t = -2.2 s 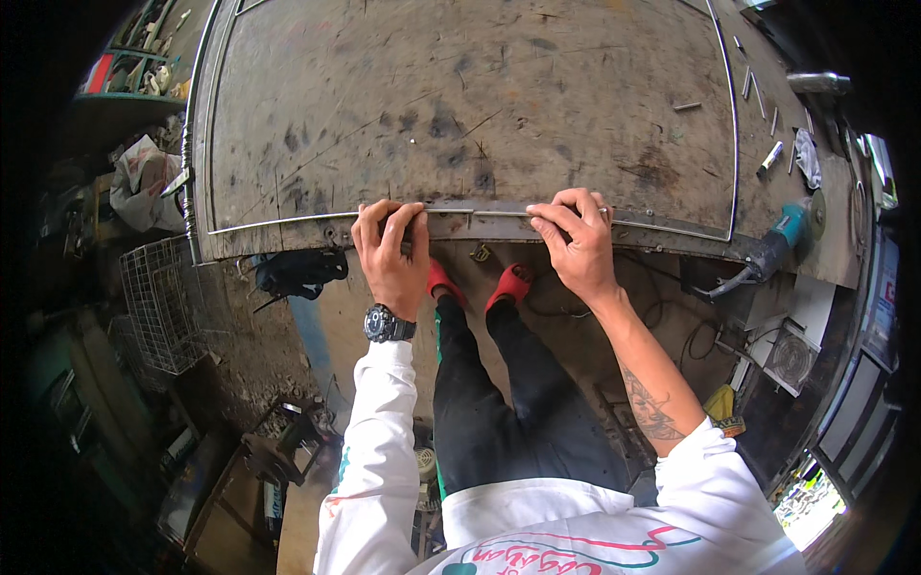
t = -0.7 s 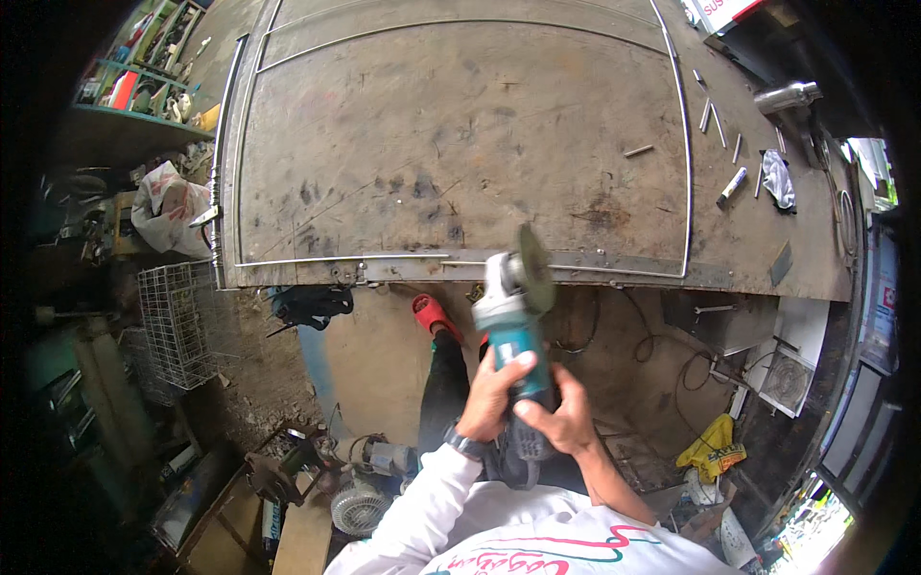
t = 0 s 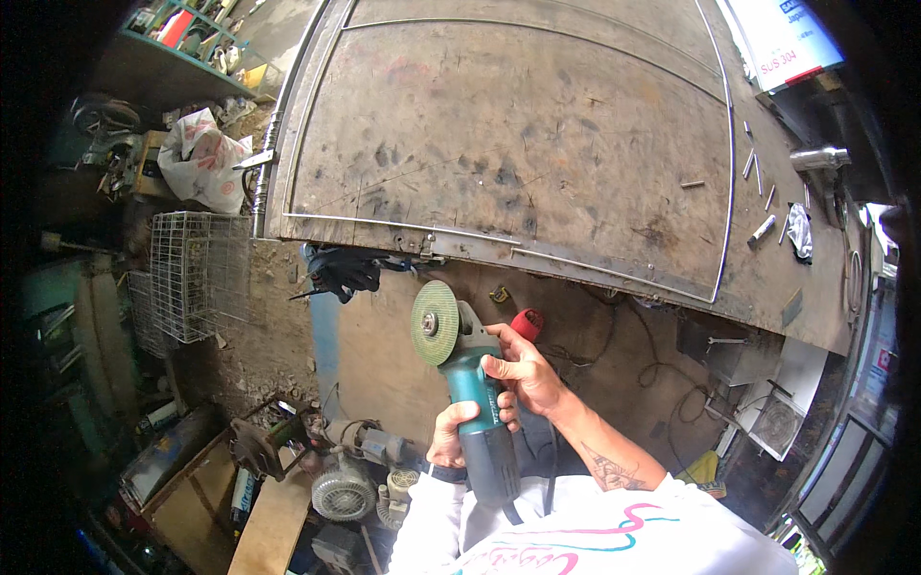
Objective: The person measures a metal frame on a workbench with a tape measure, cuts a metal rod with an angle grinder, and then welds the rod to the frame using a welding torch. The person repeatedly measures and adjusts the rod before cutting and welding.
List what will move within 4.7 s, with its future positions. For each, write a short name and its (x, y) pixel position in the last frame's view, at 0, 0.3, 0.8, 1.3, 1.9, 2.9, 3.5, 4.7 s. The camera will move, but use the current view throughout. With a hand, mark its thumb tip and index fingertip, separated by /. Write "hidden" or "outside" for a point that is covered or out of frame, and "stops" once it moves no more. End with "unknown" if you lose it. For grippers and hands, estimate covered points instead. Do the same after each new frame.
teal angle grinder: (469, 385) (469, 374) (448, 321) (473, 301) (479, 302) (489, 338) (557, 309) (610, 197)
rectangular metal rod frame: (511, 246) (511, 246) (523, 239) (519, 266) (517, 272) (641, 279) stops
left hand: (464, 406)/(502, 382) (492, 383)/(486, 365) (472, 345)/(435, 332) (488, 333)/(447, 316) (477, 338)/(443, 320) (502, 336)/(497, 320) (532, 284)/(542, 285) (616, 209)/(603, 242)
right hand: (482, 357)/(474, 330) (523, 307)/(531, 285) (575, 262)/(574, 253) (565, 280)/(565, 274) (560, 286)/(560, 280) (540, 314)/(531, 293) (559, 299)/(547, 279) (562, 272)/(576, 269)

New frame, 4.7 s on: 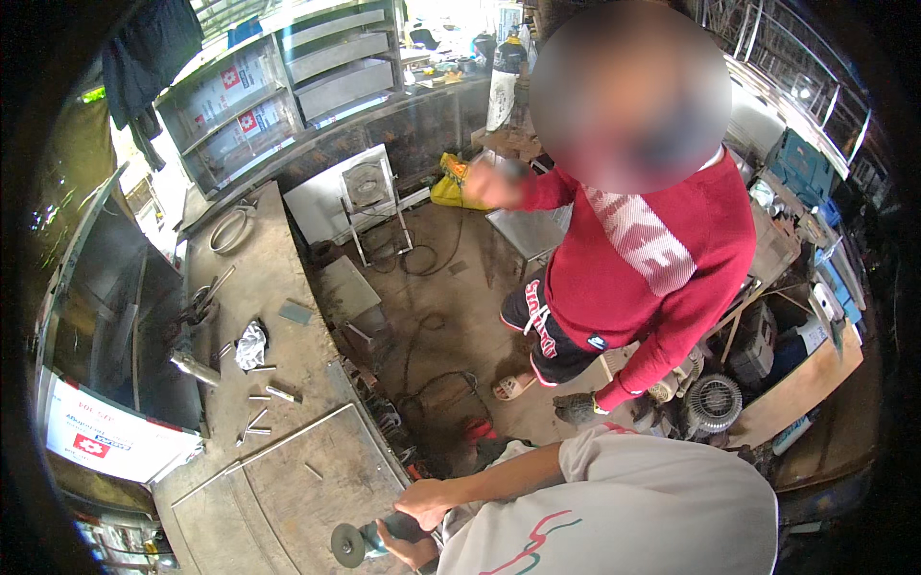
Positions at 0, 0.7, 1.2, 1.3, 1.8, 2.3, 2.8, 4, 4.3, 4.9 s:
teal angle grinder: (377, 538) (396, 559) (397, 566) (391, 565) (389, 515) (362, 514) (316, 501) (308, 355) (292, 364) (290, 365)
left hand: (375, 519)/(394, 505) (389, 537)/(403, 524) (387, 547)/(400, 531) (384, 544)/(397, 529) (370, 527)/(378, 519) (368, 524)/(374, 517) (339, 488)/(344, 493) (333, 531)/(328, 544) (291, 484)/(277, 493) (298, 415)/(280, 418)
right hand: (428, 520)/(420, 511) (442, 534)/(426, 524) (438, 539)/(427, 530) (436, 538)/(423, 528) (403, 504)/(387, 484) (288, 291)/(275, 243) (380, 486)/(356, 476) (348, 362)/(337, 338) (328, 378)/(321, 355) (340, 387)/(315, 363)

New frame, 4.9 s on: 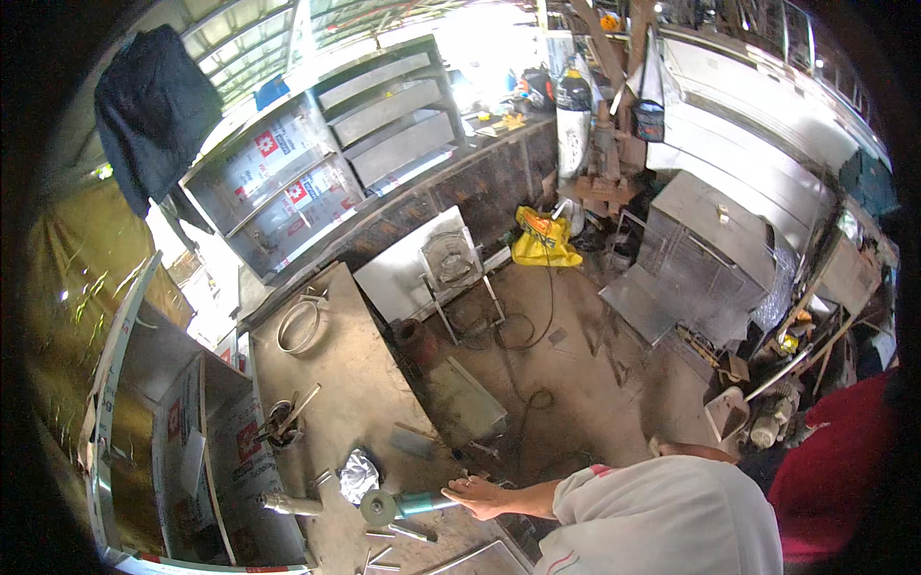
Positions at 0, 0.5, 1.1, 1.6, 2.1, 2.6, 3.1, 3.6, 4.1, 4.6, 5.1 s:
rectangular metal rod frame: (515, 561) (515, 561) outside outside outside outside outside outside outside outside outside
left hand: (427, 545)/(405, 548) outside outside outside outside outside outside outside outside outside outside
right hand: (473, 511)/(441, 491) (532, 517)/(528, 512) (615, 485)/(612, 482) outside outside outside outside outside outside outside outside

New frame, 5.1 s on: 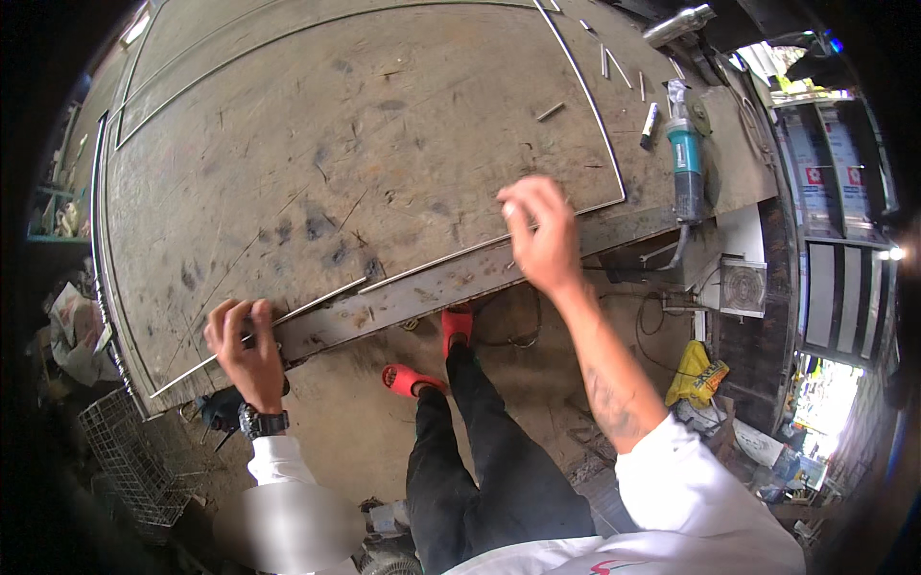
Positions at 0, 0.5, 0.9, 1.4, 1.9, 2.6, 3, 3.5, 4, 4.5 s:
rectangular metal rod frame: (363, 286) (375, 285) (382, 279) (382, 280) (370, 297) (379, 298) (384, 276) (381, 275) (381, 280) (373, 295)
short metal rod piece: (550, 111) (519, 155) (450, 288) (445, 281) (484, 67) stops
short metal rod piece: (619, 68) (619, 68) (619, 68) (619, 68) (619, 68) (603, 141) (419, 291) (355, 319) (402, 295) (620, 140)
right hand: (520, 202)/(514, 192) (535, 168)/(532, 157) (469, 288)/(472, 280) (459, 284)/(461, 275) (627, 136)/(627, 123) (593, 136)/(584, 129) (444, 291)/(445, 283) (386, 310)/(392, 308) (420, 307)/(424, 306) (599, 150)/(596, 144)

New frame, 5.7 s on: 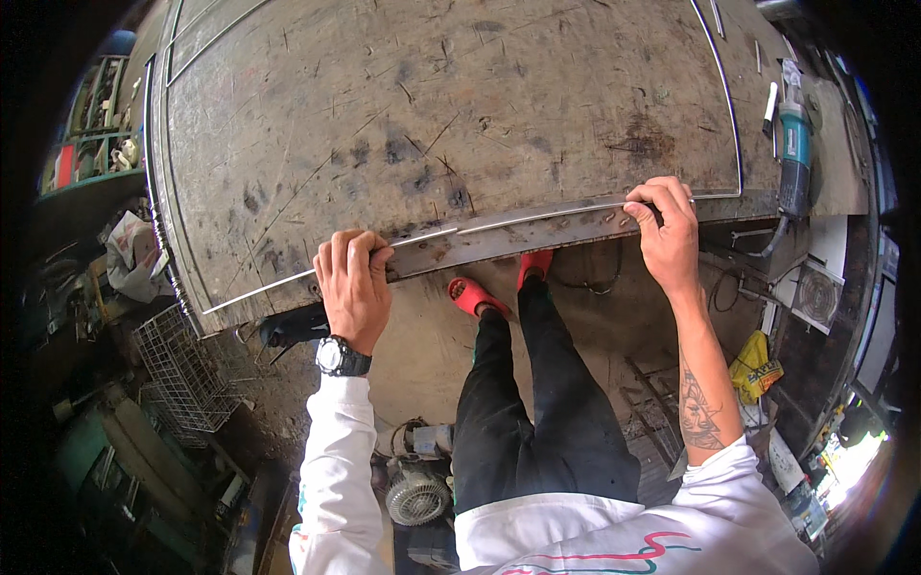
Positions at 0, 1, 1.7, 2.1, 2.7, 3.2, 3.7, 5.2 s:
rectangular metal rod frame: (458, 230) (461, 234) (463, 233) (458, 235) (454, 238) (440, 245) (435, 245) (457, 213)
left hand: (385, 246)/(377, 243) (402, 260)/(390, 245) (540, 286)/(492, 228) (536, 288)/(486, 228) (512, 291)/(470, 235) (499, 300)/(465, 236) (492, 296)/(470, 235) (478, 289)/(475, 214)
right hand: (628, 203)/(636, 200) (628, 212)/(634, 207) (599, 236)/(621, 199) (594, 243)/(616, 200) (675, 197)/(682, 166) (816, 172)/(820, 174) (620, 310)/(617, 311) (294, 353)/(289, 335)

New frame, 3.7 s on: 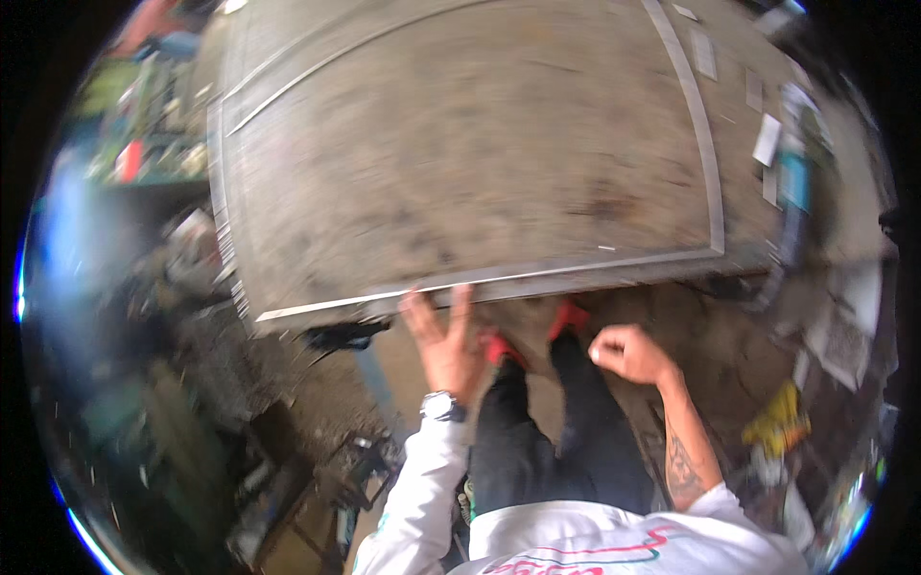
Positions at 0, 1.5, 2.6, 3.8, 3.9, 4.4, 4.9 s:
rectangular metal rod frame: (439, 287) (453, 265) (435, 276) (440, 274) stops
TIG welding torch: hidden (273, 391) (548, 251) (558, 224) (559, 224) (583, 244) (639, 248)
left hand: (487, 332)/(463, 283) (471, 325)/(465, 267) (453, 315)/(415, 277) (508, 314)/(462, 269) (521, 314)/(467, 266) (522, 314)/(468, 265) unknown
right hand: (600, 353)/(600, 354) (331, 360)/(328, 345) (560, 274)/(563, 261) (565, 258)/(579, 249) (564, 258)/(578, 248) (567, 272)/(576, 261) (637, 258)/(668, 211)

